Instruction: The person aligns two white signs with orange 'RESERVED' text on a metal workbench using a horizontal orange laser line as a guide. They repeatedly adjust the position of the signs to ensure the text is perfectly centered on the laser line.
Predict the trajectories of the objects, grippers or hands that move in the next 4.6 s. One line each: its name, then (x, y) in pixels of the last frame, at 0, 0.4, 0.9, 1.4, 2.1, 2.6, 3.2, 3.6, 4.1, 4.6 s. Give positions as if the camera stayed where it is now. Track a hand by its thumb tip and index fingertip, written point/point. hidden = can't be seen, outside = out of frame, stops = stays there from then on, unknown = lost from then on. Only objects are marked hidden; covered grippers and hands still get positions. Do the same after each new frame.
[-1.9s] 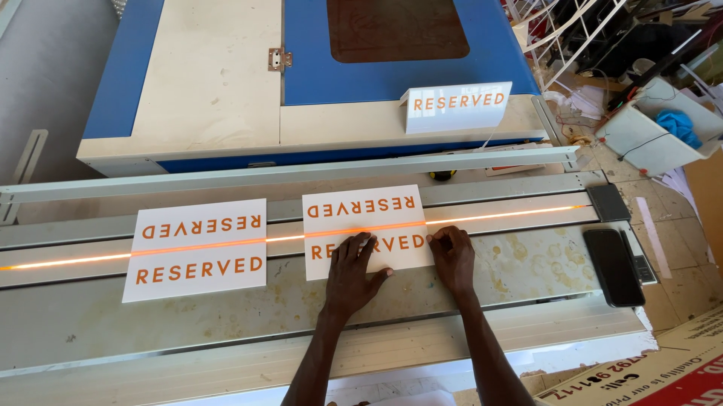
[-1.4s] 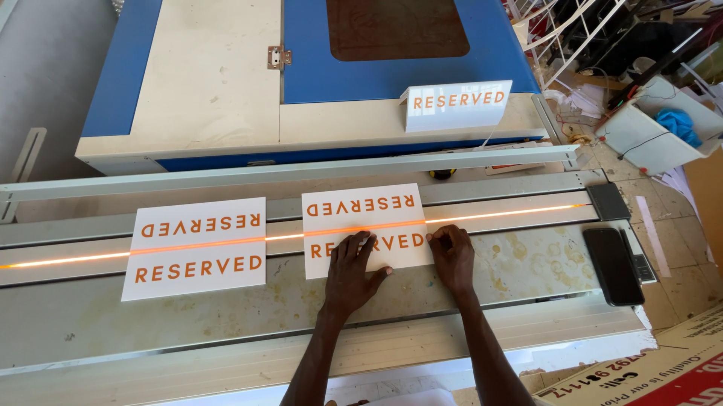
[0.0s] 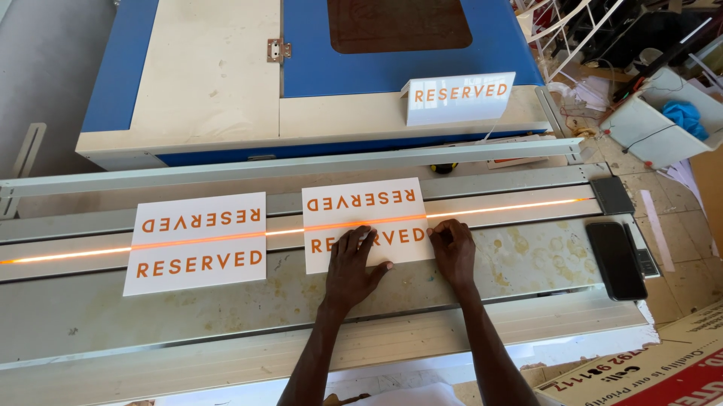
left hand: (392, 264)/(374, 234) (391, 265)/(375, 234) (392, 265)/(374, 234) (391, 264)/(374, 234) (391, 264)/(375, 234) (391, 264)/(375, 233) (335, 246)/(327, 232) (310, 248)/(305, 236) stops
right hand: (430, 230)/(438, 234) (431, 230)/(438, 234) (430, 230)/(437, 235) (431, 229)/(429, 223) stops

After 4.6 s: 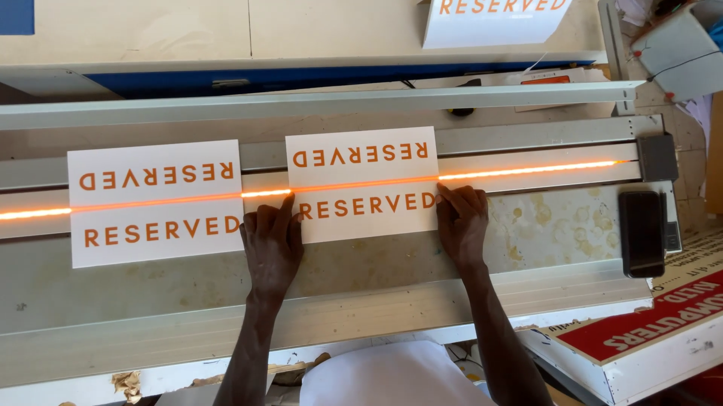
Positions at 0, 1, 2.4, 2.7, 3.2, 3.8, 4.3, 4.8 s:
left hand: (296, 215)/(291, 198) (378, 235)/(366, 202) stops
right hand: (440, 197)/(439, 187) (438, 196)/(436, 185) (441, 196)/(440, 184) (440, 195)/(439, 184) (393, 166)/(398, 138) (378, 168)/(366, 131) stops

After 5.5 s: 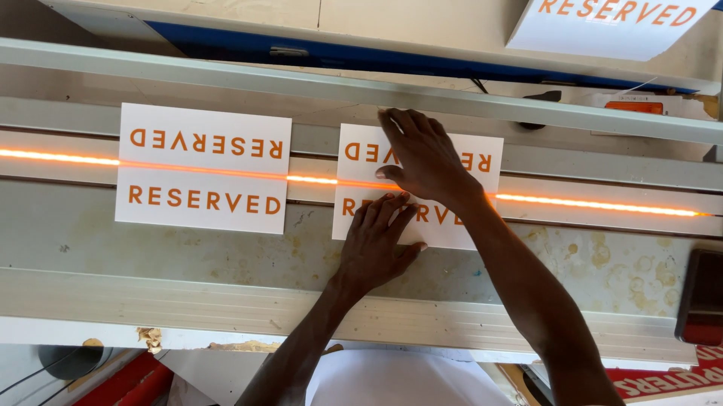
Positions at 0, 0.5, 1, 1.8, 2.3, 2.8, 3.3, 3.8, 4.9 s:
right hand: (383, 173)/(380, 121) (358, 177)/(358, 119) (354, 181)/(359, 124) (355, 182)/(356, 123) (491, 191)/(481, 122) (486, 192)/(478, 134) (487, 191)/(481, 136) (395, 179)/(384, 113) (396, 180)/(393, 128)

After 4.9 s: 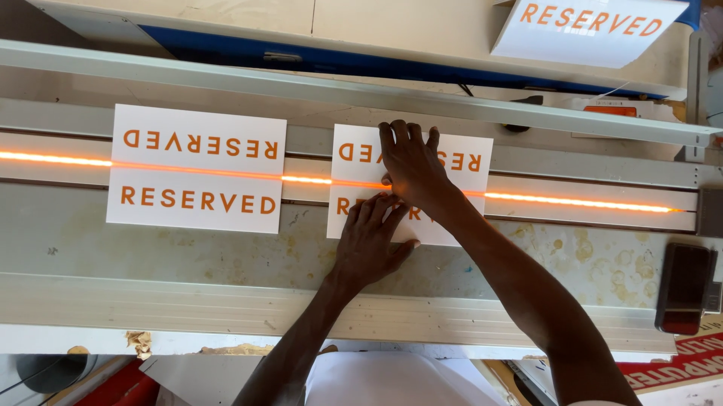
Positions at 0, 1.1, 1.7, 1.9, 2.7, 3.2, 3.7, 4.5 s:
left hand: (413, 242)/(410, 206) (418, 241)/(412, 207) (402, 228)/(396, 207) (382, 220)/(375, 205) (347, 206)/(338, 194) (343, 205)/(334, 190) (342, 206)/(335, 190) (342, 216)/(337, 174)
right hand: (389, 181)/(385, 131) (457, 233)/(454, 227) (487, 220)/(488, 212) (487, 220)/(490, 208) (478, 220)/(487, 203) (476, 218)/(485, 203) (474, 218)/(484, 200) (468, 218)/(480, 202)

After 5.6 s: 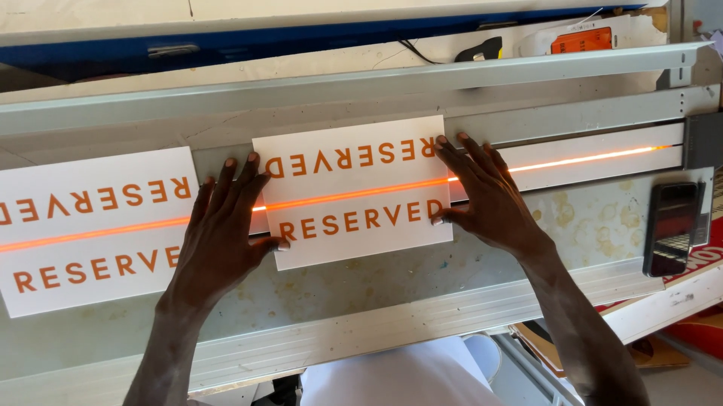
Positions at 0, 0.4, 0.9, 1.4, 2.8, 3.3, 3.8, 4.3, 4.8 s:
left hand: (284, 242)/(265, 169) (282, 244)/(266, 174) (285, 241)/(266, 176) (287, 244)/(265, 176) (283, 257)/(259, 172) (284, 261)/(259, 173) (285, 259)/(260, 176) (289, 260)/(265, 174) (290, 264)/(265, 164)

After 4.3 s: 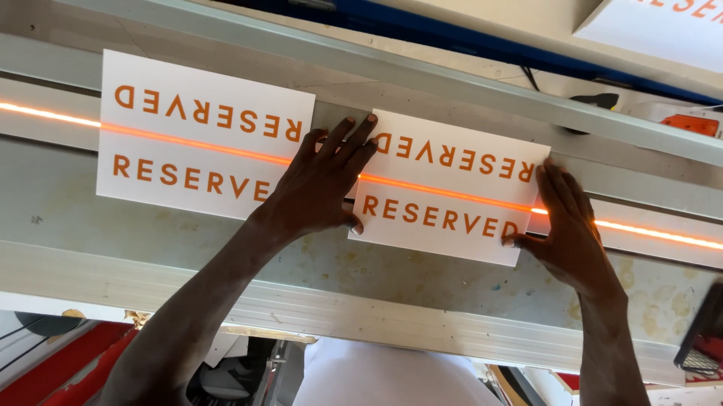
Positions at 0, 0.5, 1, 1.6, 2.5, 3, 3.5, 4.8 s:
left hand: (357, 233)/(374, 146) (362, 238)/(379, 137) (366, 238)/(379, 131) (363, 235)/(379, 130) (431, 248)/(446, 188) (488, 241)/(481, 189) (488, 238)/(483, 190) (487, 233)/(485, 185)
right hand: (507, 239)/(543, 168) (504, 237)/(530, 169) (503, 229)/(528, 163) (504, 239)/(532, 167) (491, 251)/(519, 167) (492, 251)/(519, 165) (529, 198)/(557, 151) (526, 219)/(526, 199)

